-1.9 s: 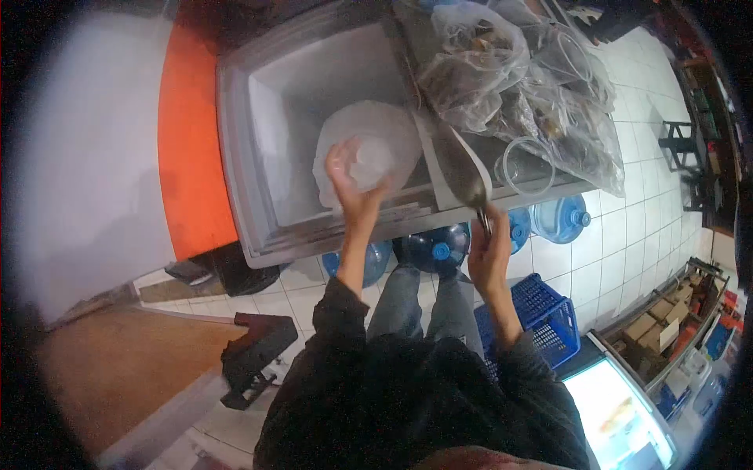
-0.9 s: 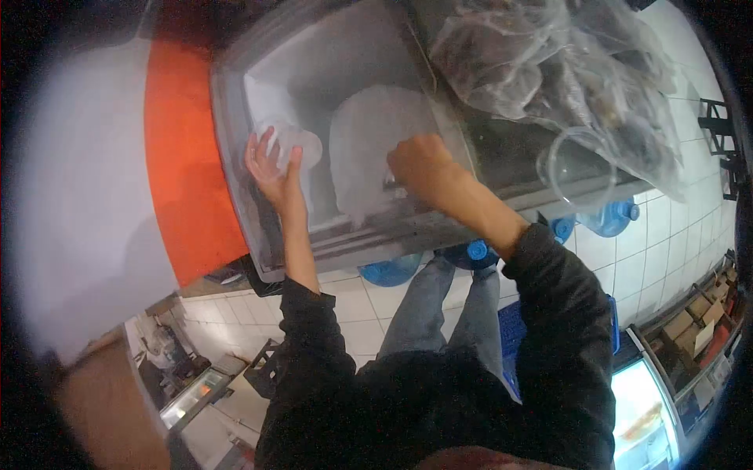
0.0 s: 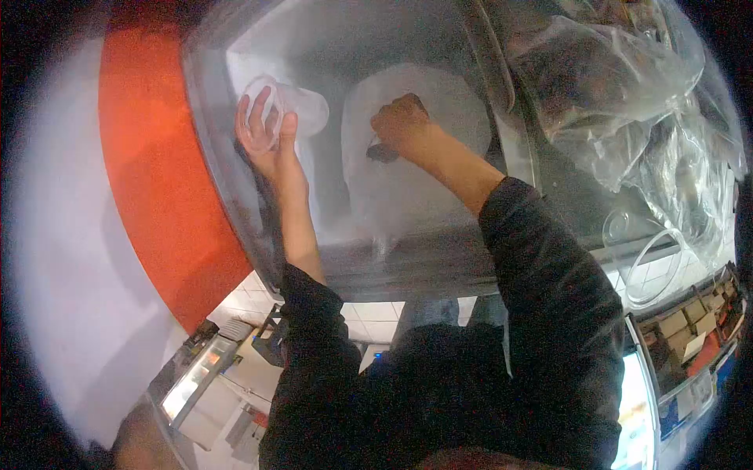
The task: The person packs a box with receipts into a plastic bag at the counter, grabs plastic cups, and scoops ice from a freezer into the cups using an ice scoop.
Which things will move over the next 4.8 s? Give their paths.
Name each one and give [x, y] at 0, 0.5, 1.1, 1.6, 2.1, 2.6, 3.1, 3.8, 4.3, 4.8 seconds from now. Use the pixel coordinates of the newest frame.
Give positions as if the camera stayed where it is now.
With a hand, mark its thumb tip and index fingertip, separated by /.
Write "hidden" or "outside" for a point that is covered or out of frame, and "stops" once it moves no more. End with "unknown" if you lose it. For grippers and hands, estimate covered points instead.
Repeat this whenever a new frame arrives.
metal ice scoop: [384, 149] [377, 169] [384, 180] [384, 168] [328, 101] [321, 67] [409, 158] [385, 180] [365, 128] [447, 122]
clear plastic cup: [286, 112] [286, 111] [277, 116] [272, 116] [292, 124] [288, 113] [279, 113] [282, 114] [281, 128] [362, 137]
left hand: [297, 111]/[245, 99] [295, 112]/[247, 99] [283, 117]/[233, 107] [283, 118]/[230, 105] [310, 116]/[254, 102] [323, 111]/[259, 101] [304, 109]/[243, 103] [309, 110]/[249, 96] [306, 131]/[244, 115] [423, 150]/[329, 91]
right hand: [383, 142]/[385, 131] [378, 164]/[376, 152] [385, 183]/[388, 163] [396, 157]/[408, 149] [358, 81]/[386, 61] [335, 54]/[361, 39] [419, 146]/[424, 131] [396, 179]/[404, 163] [398, 103]/[420, 95] [521, 105]/[519, 76]

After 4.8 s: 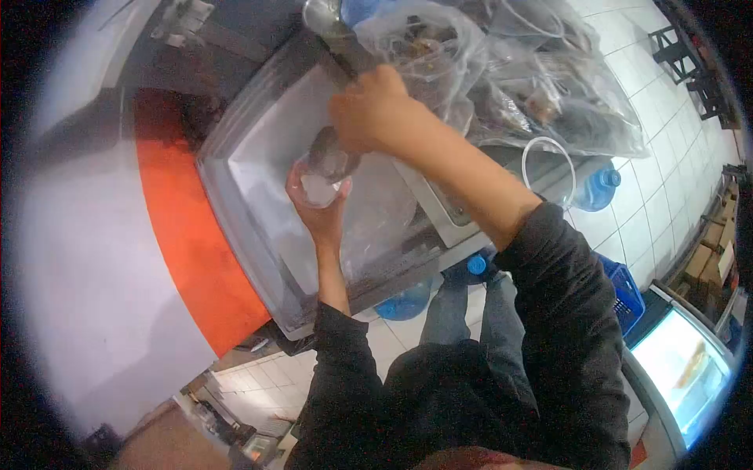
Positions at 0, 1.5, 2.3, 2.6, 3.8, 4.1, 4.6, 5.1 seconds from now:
metal ice scoop: [334, 153] [694, 364] hidden hidden hidden hidden hidden [728, 248]
clear plastic cup: [318, 182] [705, 338] hidden hidden hidden hidden hidden hidden
left hand: [349, 180]/[297, 164] [692, 352]/[717, 327] unknown
right hand: [355, 133]/[359, 123] [691, 381]/[683, 378] unknown

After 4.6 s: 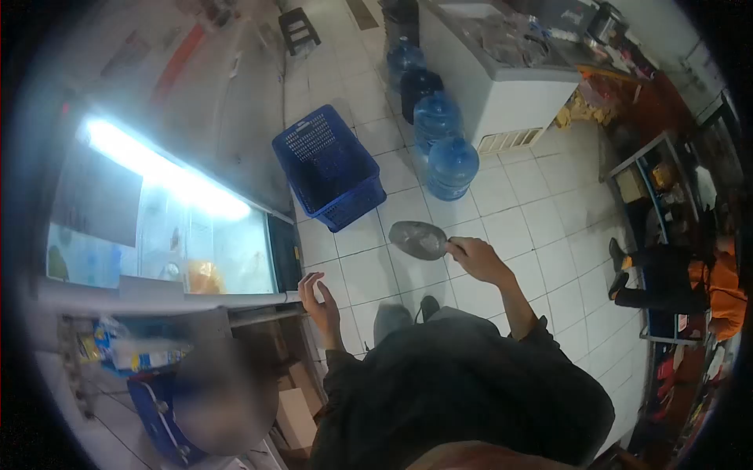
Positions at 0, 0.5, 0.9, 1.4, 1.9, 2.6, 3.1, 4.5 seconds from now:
metal ice scoop: [424, 241] [441, 84] [463, 54] [494, 46] [479, 6] outside [482, 11] [490, 5]
clear plastic cup: hidden hidden [474, 28] [474, 28] [468, 10] outside [469, 0] outside
left hand: [319, 283]/[316, 275] [290, 141]/[294, 140] [391, 43]/[398, 40] [461, 18]/[473, 12] [461, 17]/[474, 8] [456, 1]/outside [470, 6]/outside [469, 3]/outside
right hand: [446, 245]/[450, 253] [451, 89]/[456, 101] [469, 57]/[469, 69] [485, 46]/[484, 54] [473, 6]/[474, 8] outside [488, 7]/[486, 11] [487, 2]/[486, 7]

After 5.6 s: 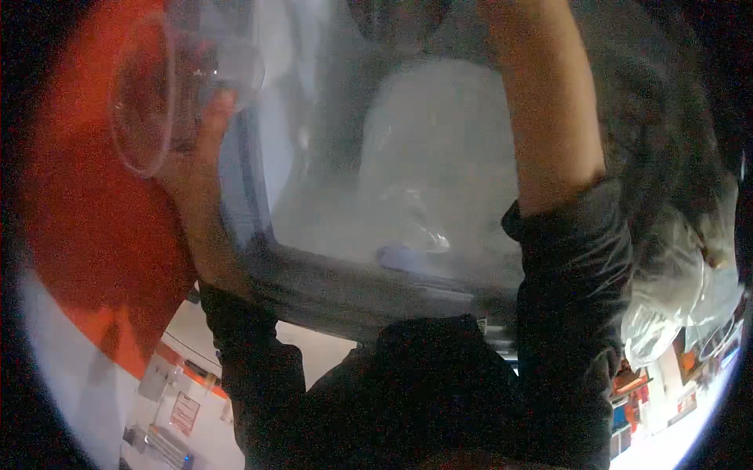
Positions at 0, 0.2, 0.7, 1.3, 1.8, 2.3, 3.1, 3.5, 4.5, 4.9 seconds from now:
metal ice scoop: [366, 7] [355, 17] [442, 57] [490, 119] [495, 158] [513, 162] [507, 160] [514, 100] [481, 72] [513, 134]
clear plastic cup: [201, 79] [199, 73] [301, 32] [391, 62] [310, 55] [270, 59] [301, 48] stops

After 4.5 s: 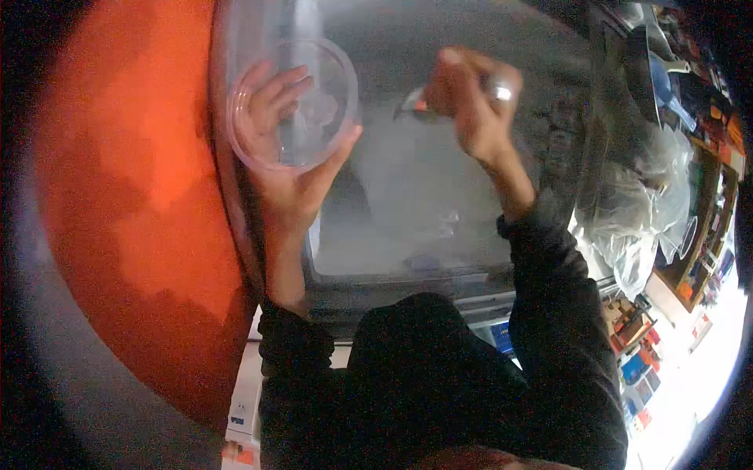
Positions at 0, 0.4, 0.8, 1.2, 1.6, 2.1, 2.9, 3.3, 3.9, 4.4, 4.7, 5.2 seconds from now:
metal ice scoop: [429, 102] [458, 142] [479, 162] [486, 175] [474, 170] [471, 171] [460, 193] [500, 167] [504, 178] [429, 208] [424, 218] [485, 173]
clear plastic cup: [299, 106] [297, 107] [306, 109] [341, 116] [439, 192] [411, 149] [398, 134] [410, 146] [405, 144] [406, 143] [403, 141] [395, 135]
left hand: [357, 131]/[269, 63] [356, 132]/[270, 65] [360, 136]/[276, 64] [391, 151]/[321, 69] [433, 231]/[438, 150] [423, 195]/[403, 102] [426, 179]/[383, 88] [416, 172]/[398, 109] [436, 176]/[388, 103] [434, 174]/[387, 101] [431, 171]/[383, 98] [419, 164]/[376, 96]
right hand: [429, 88]/[433, 101] [452, 118]/[442, 118] [455, 163]/[450, 160] [500, 153]/[504, 166] [485, 179]/[482, 168] [476, 180]/[468, 167] [485, 177]/[472, 168] [533, 159]/[522, 143] [535, 184]/[527, 155] [442, 206]/[432, 199] [440, 215]/[430, 206] [517, 170]/[507, 150]

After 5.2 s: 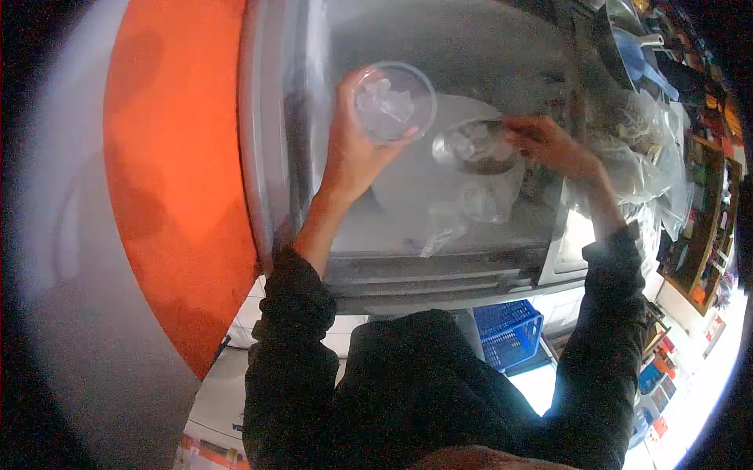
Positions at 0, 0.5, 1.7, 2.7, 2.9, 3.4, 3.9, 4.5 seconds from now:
metal ice scoop: [476, 146] [451, 95] [722, 229] [471, 126] [477, 132] [461, 141] [454, 136] [453, 116]
clear plastic cup: [392, 103] [409, 123] [604, 248] stops
left hand: [413, 129]/[374, 70] [428, 144]/[395, 86] [593, 275]/[623, 193] [475, 290]/[477, 235] [469, 295]/[470, 234] [461, 305]/[461, 250] [461, 296]/[464, 239] [463, 290]/[471, 236]
right hand: [503, 139]/[495, 126] [521, 135]/[482, 73] [691, 231]/[704, 234] [517, 122]/[514, 131] [500, 99]/[497, 123] [470, 118]/[463, 131] [455, 114]/[454, 129] [456, 92]/[447, 115]

